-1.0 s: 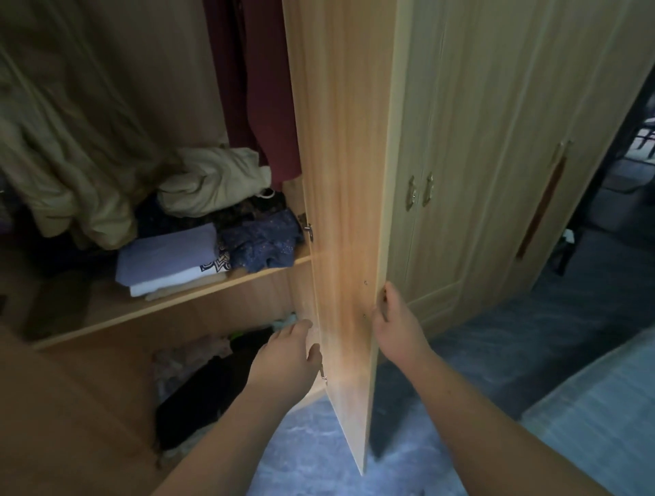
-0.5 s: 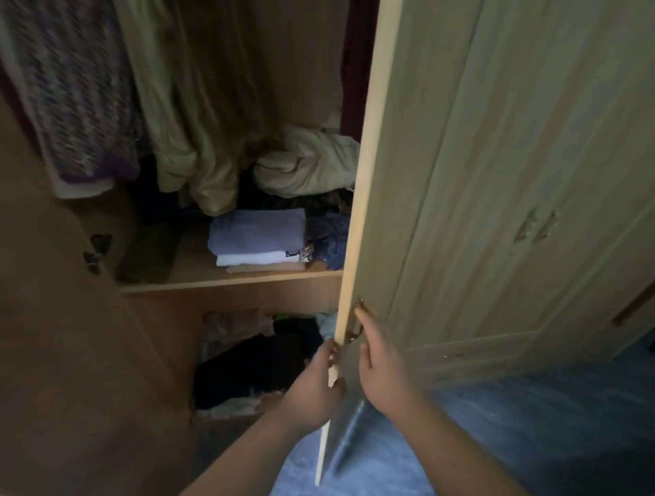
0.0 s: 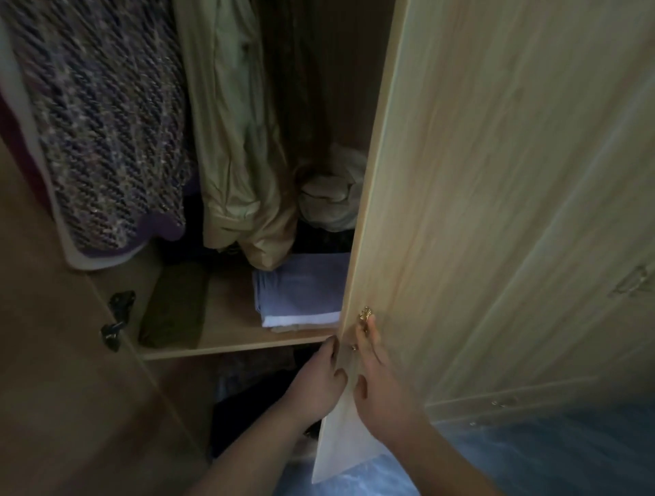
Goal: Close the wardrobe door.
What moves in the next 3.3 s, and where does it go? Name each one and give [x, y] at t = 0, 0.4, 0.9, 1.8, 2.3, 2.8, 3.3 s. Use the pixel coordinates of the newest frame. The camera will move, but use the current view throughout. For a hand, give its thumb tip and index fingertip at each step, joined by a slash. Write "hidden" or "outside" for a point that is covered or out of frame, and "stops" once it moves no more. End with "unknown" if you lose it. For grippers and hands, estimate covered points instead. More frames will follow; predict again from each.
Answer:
light wooden wardrobe door: [455, 215] [450, 209] [428, 236] outside outside [480, 230] [440, 194]
light wooden wardrobe door: [61, 389] [61, 389] [61, 389] outside [73, 336] [212, 228] [217, 206]
left hand: [346, 370]/[355, 334] [337, 347]/[341, 302] [314, 410]/[298, 373] outside outside [330, 406]/[307, 342] [331, 349]/[310, 297]
right hand: [360, 377]/[360, 321] [349, 356]/[347, 297] [361, 356]/[347, 309] outside outside [359, 366]/[340, 317] [353, 311]/[335, 272]

